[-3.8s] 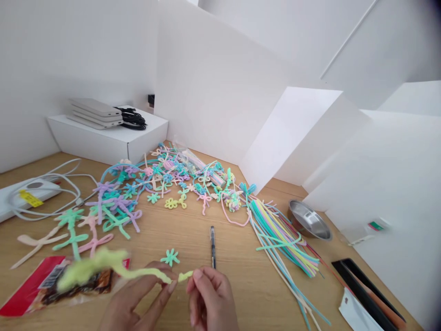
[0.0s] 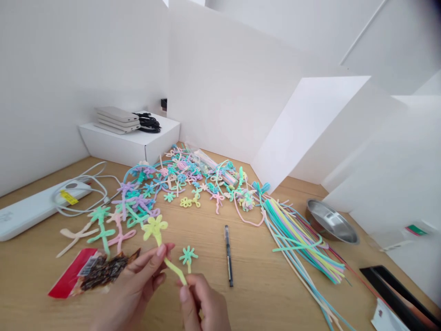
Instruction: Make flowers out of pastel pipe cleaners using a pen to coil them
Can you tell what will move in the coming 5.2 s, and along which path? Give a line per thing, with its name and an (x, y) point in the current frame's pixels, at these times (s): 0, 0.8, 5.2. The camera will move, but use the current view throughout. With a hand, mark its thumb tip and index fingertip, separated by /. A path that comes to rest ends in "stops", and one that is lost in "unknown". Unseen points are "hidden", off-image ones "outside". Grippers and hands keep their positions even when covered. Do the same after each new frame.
yellow pipe cleaner flower: (170, 264) (183, 261) (197, 263)
left hand: (170, 249)/(170, 245) (192, 274)/(192, 272) unknown
right hand: (183, 287)/(173, 292) (192, 294)/(178, 297) (196, 300)/(195, 294)

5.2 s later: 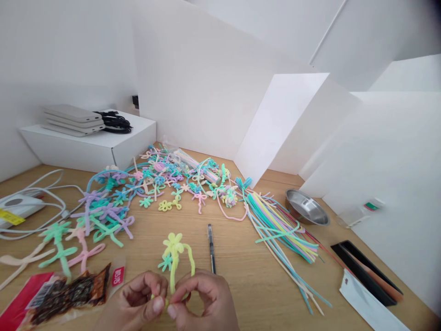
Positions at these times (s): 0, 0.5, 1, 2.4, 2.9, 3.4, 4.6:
yellow pipe cleaner flower: (174, 269) (176, 273) (171, 269) (169, 294) (183, 289) (188, 281) (165, 269)
right hand: (172, 309)/(170, 303) (173, 303)/(179, 292) (181, 289)/(179, 284) (179, 293)/(174, 258) (175, 302)/(173, 265) (175, 294)/(168, 292) (169, 309)/(176, 295)

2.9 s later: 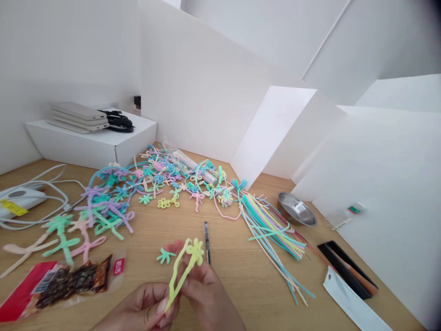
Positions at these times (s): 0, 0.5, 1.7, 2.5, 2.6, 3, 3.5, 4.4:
yellow pipe cleaner flower: (185, 271) (188, 266) (167, 257) (169, 256) (170, 257) (169, 259) (166, 260) (188, 282)
right hand: (178, 281)/(175, 252) (178, 274)/(171, 274) (172, 287)/(177, 278) (182, 260)/(183, 264) (181, 260)/(184, 265) (177, 263)/(182, 266) (171, 292)/(170, 292) (191, 289)/(188, 295)

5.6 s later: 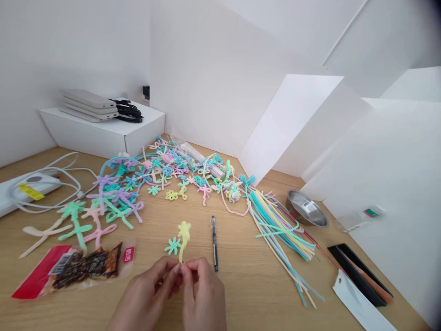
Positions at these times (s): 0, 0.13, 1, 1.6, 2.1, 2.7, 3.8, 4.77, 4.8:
yellow pipe cleaner flower: (182, 248) (182, 253) (179, 250) (178, 258) (198, 255) (188, 245) (188, 248) (172, 252) (172, 252)
left hand: (185, 269)/(185, 279) (186, 273)/(184, 281) (185, 266)/(187, 267) (192, 277)/(182, 284) (194, 282)/(187, 286) (186, 267)/(184, 264) (186, 266)/(188, 252) (187, 270)/(180, 275) (187, 270)/(180, 275)
right hand: (189, 266)/(183, 275) (190, 265)/(184, 275) (194, 262)/(189, 266) (185, 273)/(183, 260) (192, 262)/(191, 273) (196, 265)/(192, 271) (190, 264)/(185, 272) (192, 281)/(179, 278) (194, 281)/(178, 278)

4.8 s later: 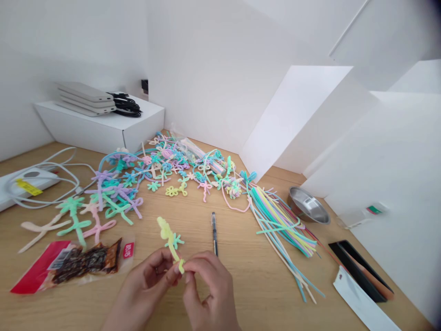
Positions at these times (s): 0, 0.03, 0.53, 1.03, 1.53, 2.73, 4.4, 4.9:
yellow pipe cleaner flower: (172, 248) (171, 248) (169, 258) (174, 257) (168, 252) (167, 253) (207, 260) (208, 262)
left hand: (187, 267)/(180, 272) (186, 267)/(180, 272) (187, 275)/(183, 276) (185, 285)/(191, 275) (188, 273)/(186, 267) (181, 263)/(177, 283) (195, 277)/(188, 287) unknown
right hand: (192, 277)/(178, 275) (194, 277)/(178, 275) (191, 278)/(183, 279) (194, 280)/(190, 281) (191, 277)/(186, 280) (185, 282)/(179, 286) (189, 270)/(190, 265) (188, 283)/(189, 274)

